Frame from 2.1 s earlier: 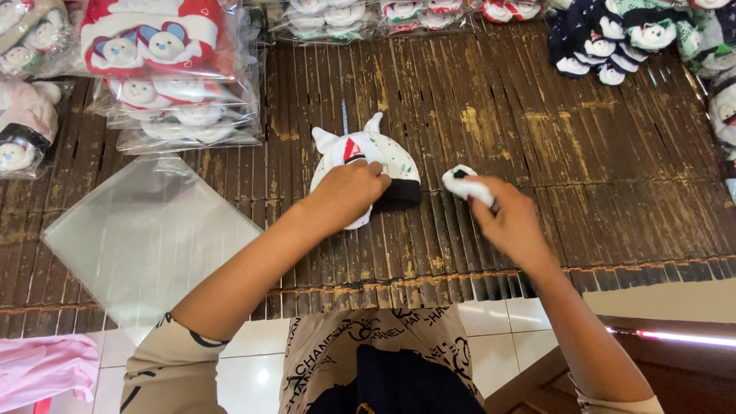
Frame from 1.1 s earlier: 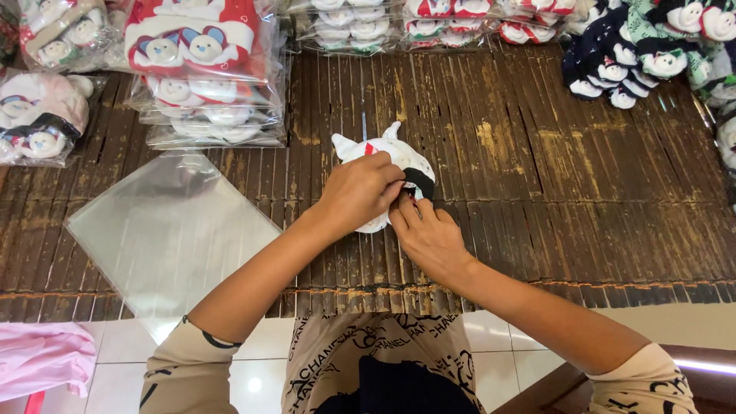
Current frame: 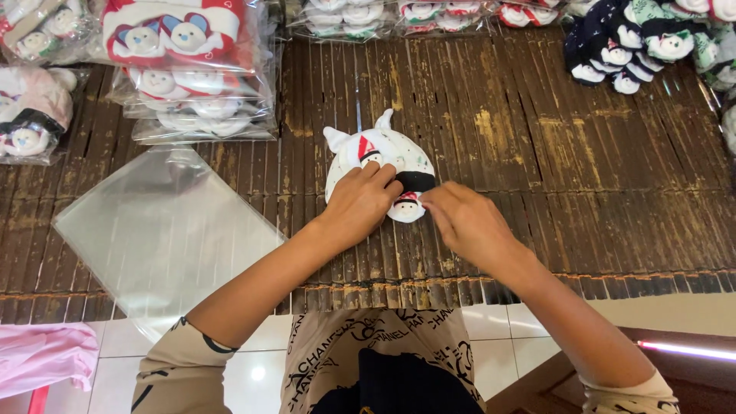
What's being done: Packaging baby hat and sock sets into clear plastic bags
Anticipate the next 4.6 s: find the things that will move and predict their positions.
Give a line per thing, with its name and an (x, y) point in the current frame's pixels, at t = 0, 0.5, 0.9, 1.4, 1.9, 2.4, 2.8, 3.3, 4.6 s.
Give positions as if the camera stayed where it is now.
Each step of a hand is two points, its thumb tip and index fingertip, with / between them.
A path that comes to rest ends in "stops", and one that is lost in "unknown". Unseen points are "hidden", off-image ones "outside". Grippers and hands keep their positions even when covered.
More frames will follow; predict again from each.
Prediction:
white baby sock with Santa face: (369, 220) (368, 219) (367, 219) (366, 216) (365, 213) (368, 214) (364, 213) (352, 211) (360, 209)
clear plastic bag: (167, 236) (167, 236) (167, 236) (167, 236) (167, 236) (167, 236) (167, 236) (167, 236) (155, 224)
left hand: (389, 190)/(391, 190) (389, 190)/(393, 188) (385, 193)/(390, 192) (387, 201)/(390, 203) (358, 231)/(361, 218) (359, 207)/(357, 202) (350, 191)/(350, 180) (335, 223)/(335, 216) (85, 205)/(85, 199)
right hand: (432, 207)/(426, 202) (417, 210)/(413, 194) (418, 213)/(408, 202) (426, 195)/(423, 182) (415, 221)/(412, 208) (424, 219)/(423, 215) (412, 213)/(409, 205) (361, 221)/(355, 206) (276, 288)/(264, 247)

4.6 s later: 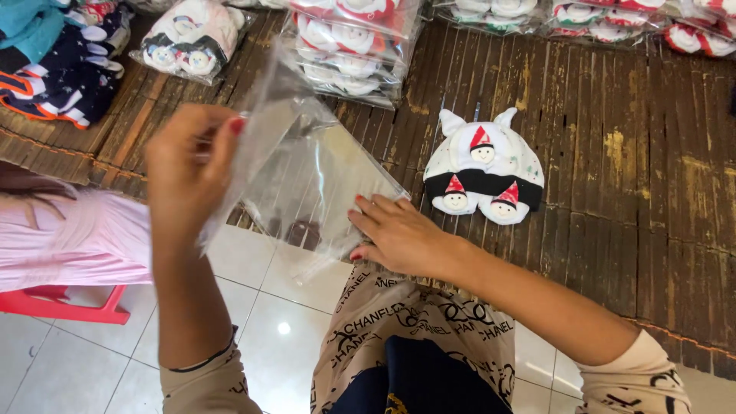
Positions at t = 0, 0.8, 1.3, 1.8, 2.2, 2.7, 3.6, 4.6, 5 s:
white baby hat with black brim: (484, 163) (484, 163) (484, 163) (484, 163) (484, 163) (484, 163) (484, 165) (488, 170) (547, 230)
white baby sock with Santa face: (504, 208) (504, 208) (504, 208) (504, 208) (504, 208) (504, 208) (497, 216) (506, 210) (600, 280)
white baby sock with Santa face: (455, 199) (455, 199) (455, 199) (455, 199) hidden hidden (447, 208) (452, 211) (534, 286)
clear plastic bag: (282, 161) (463, 145) (324, 121) (314, 186) (388, 149) (530, 65) (477, 107) (477, 103) (473, 110)
clear plastic bag: (293, 178) (455, 151) (371, 163) (307, 215) (286, 200) stops
left hand: (238, 129)/(241, 123) (434, 136)/(431, 136) (330, 134)/(335, 157) (313, 143)/(331, 141) (366, 132)/(388, 118) (529, 186)/(526, 116) (459, 165)/(456, 153) (468, 146)/(463, 141) (475, 165)/(476, 163)
right hand: (355, 251)/(352, 211) (497, 150)/(498, 149) (424, 186)/(417, 181) (387, 216)/(379, 234) (410, 176)/(415, 141) (530, 112)/(516, 96) (498, 181)/(520, 182) (492, 182)/(510, 160) (572, 237)/(575, 215)

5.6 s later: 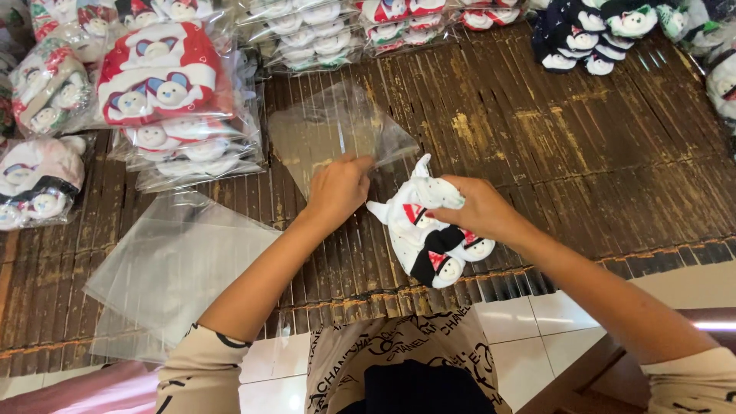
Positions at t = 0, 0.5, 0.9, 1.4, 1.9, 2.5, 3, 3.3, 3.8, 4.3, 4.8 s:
white baby hat with black brim: (423, 219) (403, 191) (386, 206) (383, 204) (385, 179) (391, 188) (382, 180) stops
white baby sock with Santa face: (475, 245) (459, 225) (433, 232) (434, 220) (420, 215) (426, 221) (408, 223) stops
white baby sock with Santa face: (445, 269) (417, 252) (402, 256) (401, 254) (389, 238) (393, 239) (367, 229) stops
clear plastic bag: (339, 138) (322, 131) (328, 138) (330, 130) (341, 127) (355, 138) (361, 142) (363, 145) (358, 140) (361, 143) (367, 141)
left hand: (362, 177)/(369, 172) (372, 185)/(371, 180) (362, 166)/(357, 184) (368, 159)/(376, 134) (400, 184)/(406, 159) (392, 260)/(352, 188) (359, 253)/(349, 196) (361, 228)/(356, 190) (354, 223)/(355, 218) (348, 207)/(347, 202) (358, 240)/(350, 199)
right hand: (434, 220)/(431, 198) (417, 186)/(417, 152) (397, 203)/(394, 177) (397, 200)/(394, 179) (394, 167)/(408, 157) (437, 169)/(428, 151) (428, 219)/(418, 168) (421, 211)/(411, 180) (426, 204)/(425, 197) (418, 178)/(422, 176) (428, 230)/(417, 172)

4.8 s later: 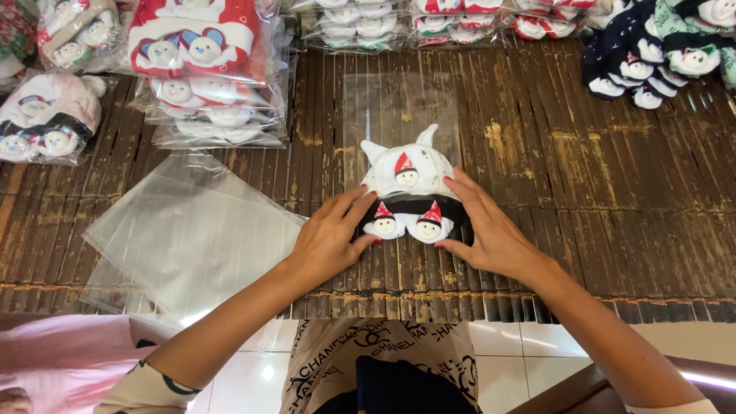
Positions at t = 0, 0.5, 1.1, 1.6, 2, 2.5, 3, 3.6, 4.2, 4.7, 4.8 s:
white baby hat with black brim: (409, 179) (403, 162) (409, 145) (399, 128) (399, 129) (397, 129) (394, 110) (393, 117) (396, 118) (404, 126) (402, 130)
white baby sock with Santa face: (429, 227) (430, 201) (429, 185) (426, 160) (425, 161) (423, 160) (414, 144) (411, 152) (413, 152) (424, 159) (421, 165)
white baby sock with Santa face: (385, 224) (388, 204) (394, 186) hidden hidden hidden (371, 144) (372, 151) (373, 151) (382, 161) (380, 166)
clear plastic bag: (403, 140) (405, 144) (402, 137) (400, 137) (401, 138) (397, 139) (394, 127) (395, 135) (396, 143) (405, 134) (402, 136)
left hand: (372, 237)/(373, 194) (363, 216)/(354, 183) (385, 191)/(399, 158) (393, 189)/(405, 159) (398, 181)/(411, 148) (399, 184)/(409, 151) (398, 218)/(385, 143) (350, 172)/(348, 172) (345, 175)/(346, 173) (350, 180)/(353, 181) (347, 190)/(351, 186)
right hand: (444, 241)/(446, 181) (443, 222)/(438, 175) (395, 242)/(388, 213) (381, 210)/(384, 179) (382, 198)/(380, 162) (389, 184)/(387, 141) (383, 199)/(388, 154) (452, 157)/(451, 161) (461, 160)/(459, 160) (475, 172)/(470, 170) (471, 182)/(468, 176)

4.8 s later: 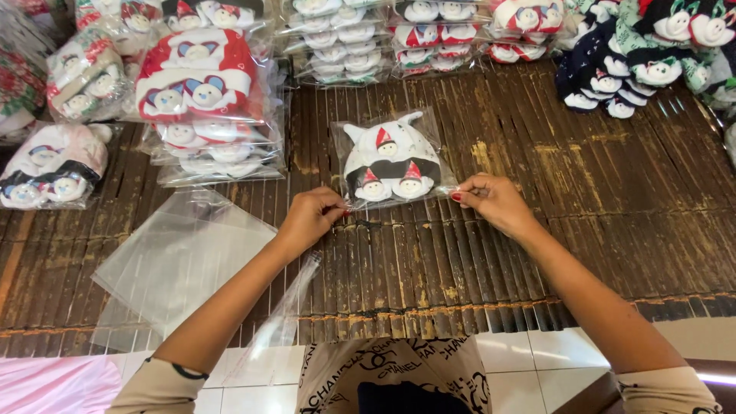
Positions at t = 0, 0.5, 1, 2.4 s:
white baby hat with black brim: (391, 153) (386, 149) (394, 150) (586, 7)
white baby sock with Santa face: (412, 184) (402, 182) (409, 185) (603, 39)
white baby sock with Santa face: (373, 187) (364, 181) (372, 180) (546, 54)
clear plastic bag: (391, 159) (389, 158) (396, 158) (581, 18)
left hand: (343, 213)/(346, 209) (339, 169)/(321, 175) (356, 164)/(345, 167) (419, 153)/(411, 134)
right hand: (461, 197)/(457, 191) (445, 187)/(447, 189) (449, 189)/(450, 189) (634, 5)/(630, 3)

